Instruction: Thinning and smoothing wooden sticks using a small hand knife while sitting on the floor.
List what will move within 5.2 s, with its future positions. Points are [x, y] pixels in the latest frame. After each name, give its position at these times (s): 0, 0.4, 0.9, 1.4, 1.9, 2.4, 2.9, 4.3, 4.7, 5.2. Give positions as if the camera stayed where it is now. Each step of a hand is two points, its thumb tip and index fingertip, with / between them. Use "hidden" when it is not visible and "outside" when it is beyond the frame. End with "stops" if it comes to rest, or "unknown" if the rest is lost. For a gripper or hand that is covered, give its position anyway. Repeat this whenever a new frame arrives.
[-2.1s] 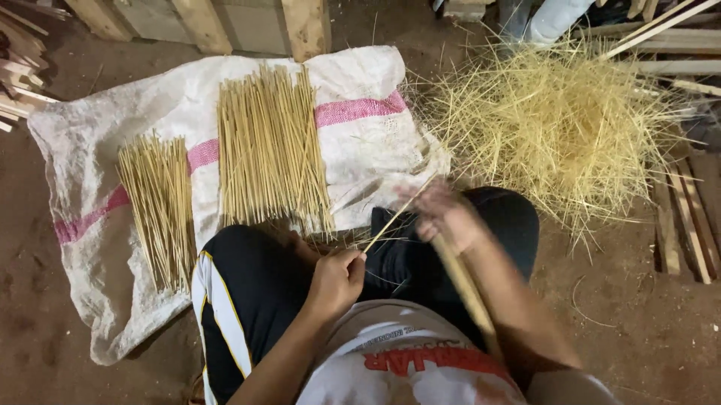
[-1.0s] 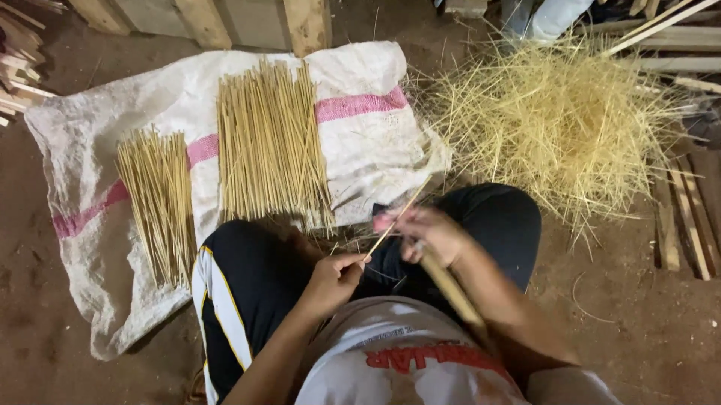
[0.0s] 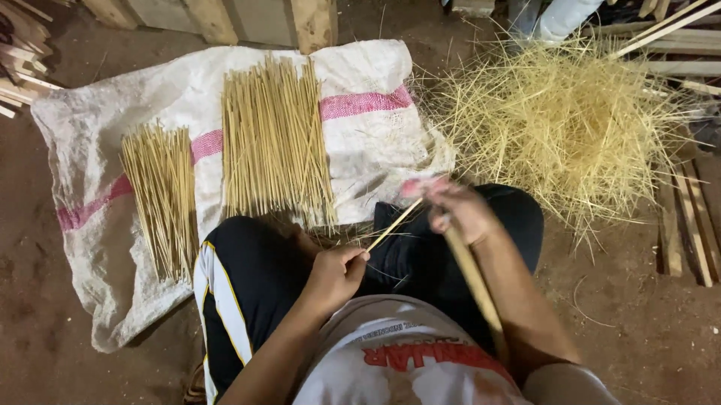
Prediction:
knife with long wooden handle: [471, 273] [447, 286] [446, 285] [446, 285] [496, 259] [481, 266] [455, 277] [499, 262] [432, 284] [484, 255]
thin wooden stick: [391, 227] [373, 236] [350, 251] [343, 252] [301, 232] [389, 229] [402, 198] [387, 217] [377, 217] [372, 219]
left hand: [365, 258]/[368, 255] [366, 249]/[366, 246] [365, 248]/[360, 247] [359, 243]/[355, 248] [337, 213]/[338, 212] [375, 263]/[373, 232] [359, 254]/[359, 248] [338, 255]/[339, 254] [358, 234]/[355, 231] [320, 253]/[321, 244]
right hand: [431, 191]/[434, 192] [398, 215]/[401, 215] [396, 212]/[399, 210] [392, 212]/[397, 211] [488, 157]/[459, 153] [452, 177]/[437, 162] [392, 199]/[400, 203] [462, 165]/[466, 167] [381, 220]/[384, 220] [448, 175]/[453, 175]

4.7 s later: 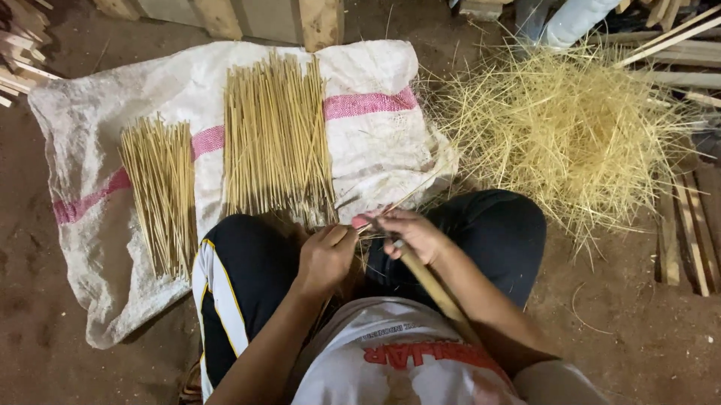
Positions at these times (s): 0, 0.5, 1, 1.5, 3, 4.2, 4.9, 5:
knife with long wooden handle: [431, 287] [484, 259] [472, 273] [493, 260] [494, 247] [311, 238] [433, 252] [438, 260]
thin wooden stick: [377, 218] [373, 221] [388, 217] [380, 209] [295, 263] hidden hidden hidden
left hand: [359, 235]/[355, 232] [319, 254]/[321, 245] [348, 257]/[355, 252] [342, 249]/[346, 245] [276, 289]/[278, 286] [188, 256]/[190, 261] [288, 175]/[279, 175] [287, 185]/[279, 186]
right hand: [381, 221]/[384, 221] [449, 177]/[455, 178] [426, 187]/[423, 189] [463, 165]/[457, 159] [468, 156]/[455, 145] [217, 194]/[219, 189] [384, 184]/[384, 181] [390, 187]/[391, 185]

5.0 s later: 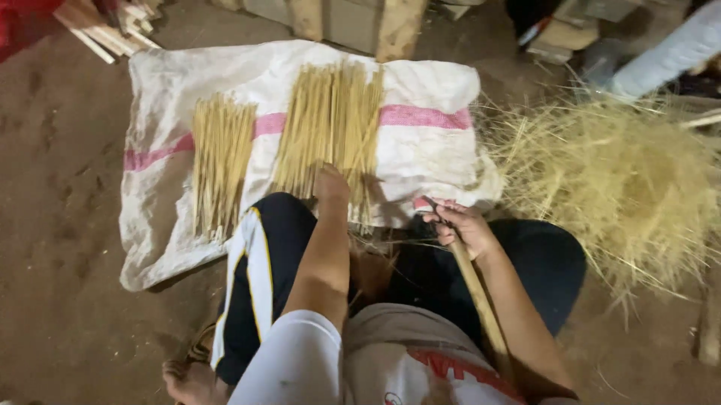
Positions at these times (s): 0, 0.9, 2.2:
knife with long wooden handle: [473, 287] [492, 304] [457, 282]
left hand: [335, 185]/[327, 184] [364, 202]/[355, 198] [372, 204]/[371, 199]
right hand: [439, 207]/[441, 205] [447, 216]/[447, 216] [460, 177]/[440, 179]

